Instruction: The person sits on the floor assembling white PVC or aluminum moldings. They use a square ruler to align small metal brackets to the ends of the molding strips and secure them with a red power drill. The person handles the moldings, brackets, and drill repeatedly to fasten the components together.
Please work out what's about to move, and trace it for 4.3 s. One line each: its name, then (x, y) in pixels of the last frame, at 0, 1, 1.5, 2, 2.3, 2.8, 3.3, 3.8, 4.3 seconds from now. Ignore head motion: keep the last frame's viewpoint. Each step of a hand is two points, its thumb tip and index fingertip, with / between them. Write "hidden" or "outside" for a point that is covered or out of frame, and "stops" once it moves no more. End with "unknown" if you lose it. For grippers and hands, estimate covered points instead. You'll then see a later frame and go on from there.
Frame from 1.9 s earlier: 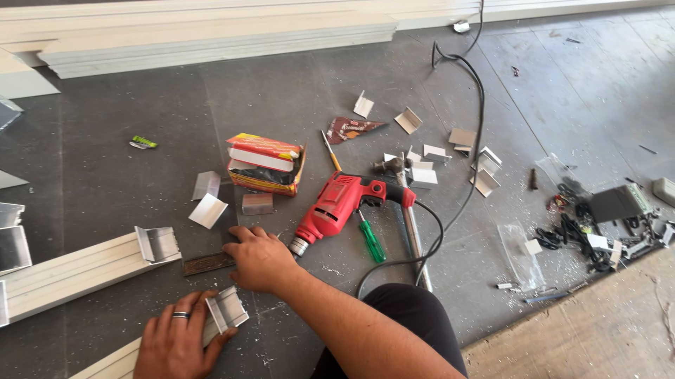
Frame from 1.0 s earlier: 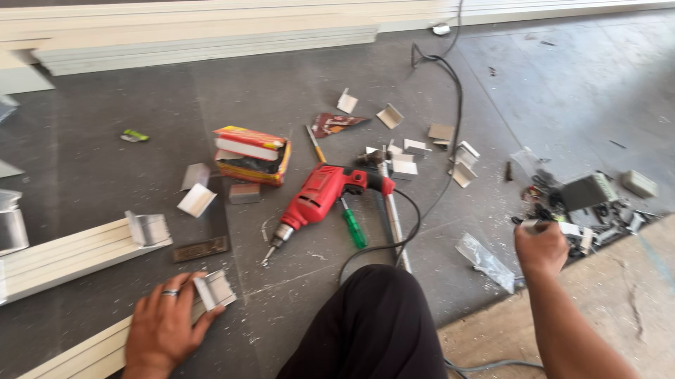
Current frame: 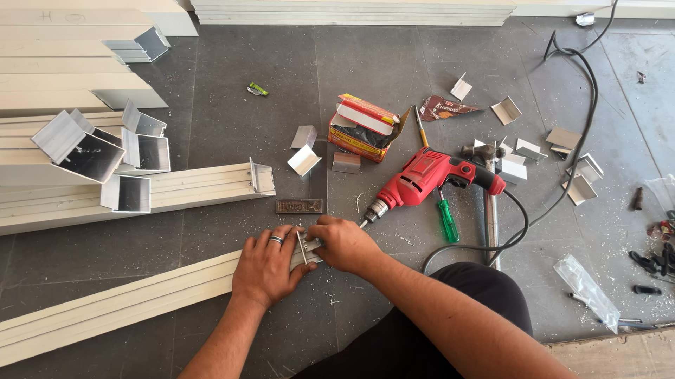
small white metal bracket: (312, 244) (313, 245) (311, 247) (370, 193) (505, 223) (471, 214) stops
right hand: (317, 251)/(312, 241) (311, 246)/(306, 234) (320, 255)/(306, 238) (379, 208)/(359, 179) (428, 205)/(415, 158) (378, 203)/(375, 196) (374, 201)/(376, 200) (368, 196)/(370, 195) (363, 195)/(366, 195)

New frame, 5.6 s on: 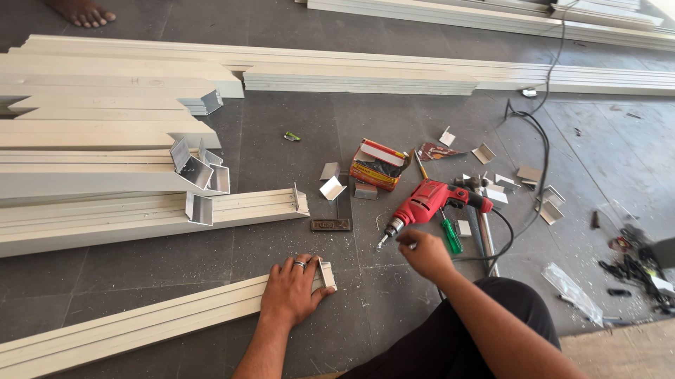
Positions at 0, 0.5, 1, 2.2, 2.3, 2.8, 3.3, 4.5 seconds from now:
red power drill: (427, 201) (427, 201) (427, 201) (427, 201) (427, 201) (427, 201) (431, 203) (448, 166)
left hand: (333, 289)/(314, 258) (339, 291)/(320, 261) (339, 292)/(319, 261) (340, 291)/(319, 261) (340, 291)/(320, 261) (339, 289)/(319, 259) (342, 287)/(322, 257) (357, 287)/(338, 249)
right hand: (400, 247)/(398, 239) (375, 256)/(378, 257) (378, 251)/(378, 252) (381, 242)/(387, 240) (382, 241)/(386, 239) (422, 221)/(426, 224) (441, 175)/(454, 181) (474, 196)/(429, 192)

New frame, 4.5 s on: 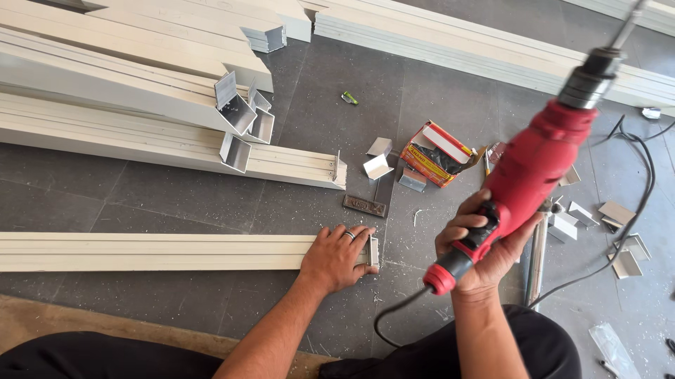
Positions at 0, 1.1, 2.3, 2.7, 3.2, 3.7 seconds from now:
red power drill: (527, 174) (561, 231) (406, 246) (400, 246) stops
right hand: (550, 220)/(494, 199) (585, 262)/(558, 204) (425, 283)/(402, 225) (423, 282)/(396, 226) (431, 277)/(396, 227) (425, 278)/(393, 228)

